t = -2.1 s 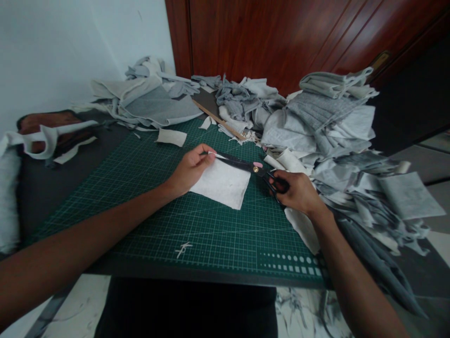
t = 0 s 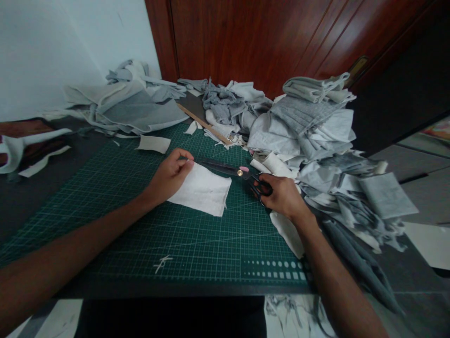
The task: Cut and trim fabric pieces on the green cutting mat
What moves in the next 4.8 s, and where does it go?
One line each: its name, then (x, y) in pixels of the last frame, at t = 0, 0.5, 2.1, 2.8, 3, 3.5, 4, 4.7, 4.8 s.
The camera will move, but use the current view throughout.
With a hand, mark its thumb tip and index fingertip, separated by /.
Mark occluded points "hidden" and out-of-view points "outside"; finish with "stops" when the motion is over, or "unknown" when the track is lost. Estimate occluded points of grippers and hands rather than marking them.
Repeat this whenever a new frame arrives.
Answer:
black tailor scissors: (240, 173) (243, 164) (242, 172) (240, 179) (240, 180) (243, 180) (240, 179) stops
white fabric piece: (202, 190) (206, 184) (197, 189) (195, 191) (195, 192) (194, 193) (197, 198) stops
left hand: (195, 163)/(192, 162) (208, 182)/(216, 169) (202, 166)/(202, 166) (204, 172)/(201, 174) (206, 173)/(202, 174) (207, 173)/(204, 173) (208, 183)/(208, 174) stops
right hand: (259, 191)/(258, 189) (254, 184)/(257, 181) (250, 194)/(255, 187) (248, 202)/(252, 192) (248, 202)/(252, 193) (255, 200)/(255, 190) stops

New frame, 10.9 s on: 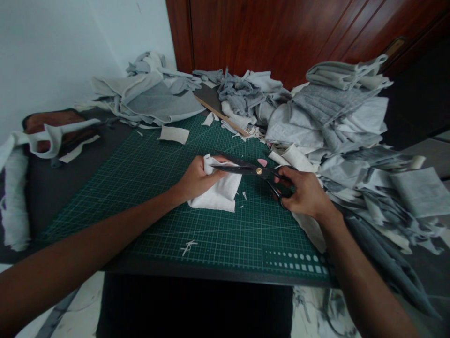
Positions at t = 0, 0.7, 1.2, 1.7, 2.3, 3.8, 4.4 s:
white fabric piece: (219, 189) (218, 182) (218, 184) (218, 183) (218, 181) stops
left hand: (230, 169)/(231, 169) (227, 159)/(225, 166) (233, 160)/(226, 168) (232, 160)/(228, 169) (233, 159)/(228, 168) (226, 158)/(233, 161) (226, 159)/(232, 160)
right hand: (279, 194)/(278, 186) (270, 198)/(274, 186) (269, 200)/(273, 187) (271, 199)/(276, 189) (273, 195)/(278, 186) (279, 195)/(281, 185) (281, 192)/(282, 186)

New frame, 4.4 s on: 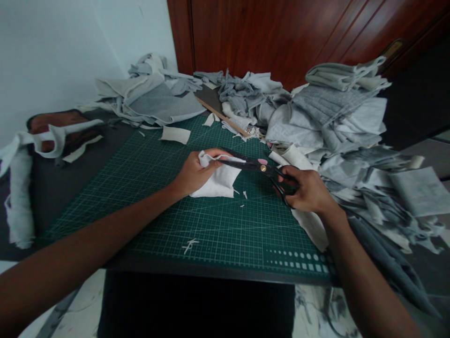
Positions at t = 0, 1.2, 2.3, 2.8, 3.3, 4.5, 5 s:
left hand: (227, 158)/(233, 159) (228, 159)/(229, 157) (225, 159)/(229, 156) (225, 159)/(229, 156) (225, 159)/(225, 157) (226, 159)/(227, 156) (219, 155)/(222, 162)
right hand: (281, 191)/(282, 185) (288, 188)/(286, 183) (291, 187)/(287, 183) (291, 186)/(288, 184) (292, 187)/(288, 184) (292, 186)/(286, 184) (280, 192)/(291, 192)

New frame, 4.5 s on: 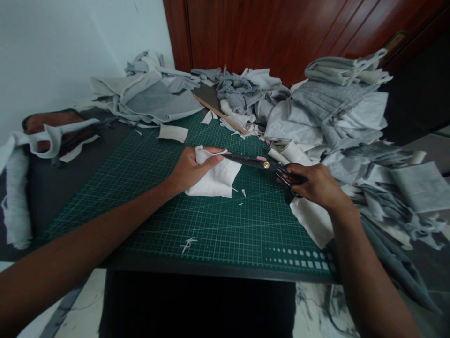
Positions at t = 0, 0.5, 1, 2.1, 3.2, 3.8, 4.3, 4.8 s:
black tailor scissors: (266, 165) (267, 168) (264, 172) (258, 178) (256, 178) (257, 175) stops
white fabric piece: (215, 176) (214, 174) hidden (217, 196) (219, 196) (216, 191) stops
right hand: (291, 184)/(285, 181) (279, 190)/(290, 190) (276, 195)/(291, 194) (271, 200)/(283, 198) (269, 202)/(280, 198) (270, 200)/(282, 197) stops

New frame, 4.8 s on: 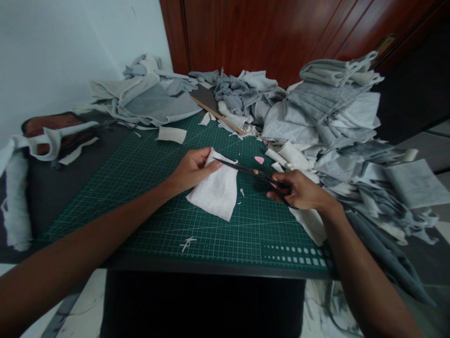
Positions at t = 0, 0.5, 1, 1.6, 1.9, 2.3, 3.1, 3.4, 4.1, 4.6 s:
left hand: (226, 167)/(217, 167) (226, 166)/(217, 167) (226, 166)/(218, 167) (225, 166)/(220, 166) (225, 165)/(220, 165) (225, 167)/(220, 168) (231, 173)/(227, 173) (232, 172)/(224, 177) (232, 172)/(225, 174) (232, 166)/(214, 179)

